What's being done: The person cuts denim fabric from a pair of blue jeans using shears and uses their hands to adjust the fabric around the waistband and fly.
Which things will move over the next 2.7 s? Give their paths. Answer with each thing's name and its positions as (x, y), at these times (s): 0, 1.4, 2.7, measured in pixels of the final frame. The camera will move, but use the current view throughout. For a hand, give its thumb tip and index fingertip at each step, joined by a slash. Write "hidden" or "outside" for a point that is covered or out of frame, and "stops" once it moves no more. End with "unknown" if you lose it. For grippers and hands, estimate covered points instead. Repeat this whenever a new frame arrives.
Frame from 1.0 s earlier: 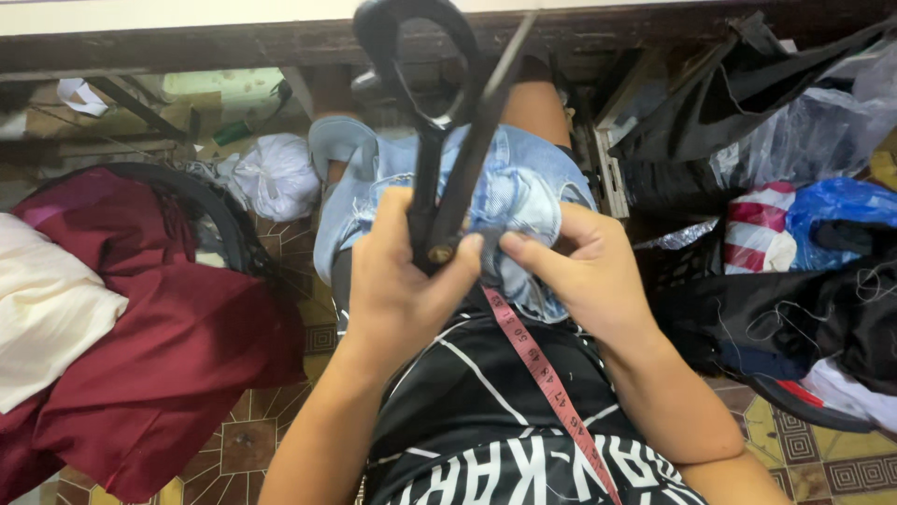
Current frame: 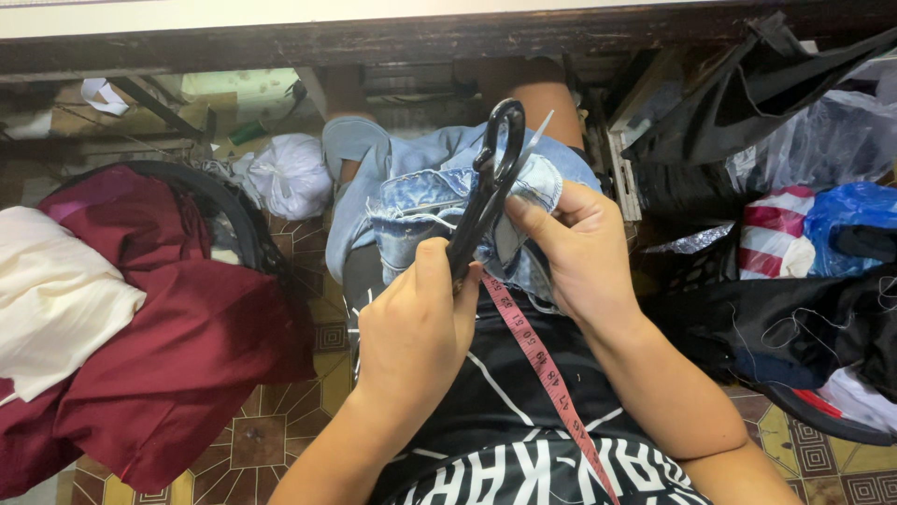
large black-handled tailor shears: (474, 231) (415, 203) (461, 218)
left hand: (472, 266)/(445, 261) (462, 207)/(432, 184) (459, 237)/(448, 236)
right hand: (508, 200)/(501, 194) (486, 220)/(479, 198) (495, 219)/(491, 192)

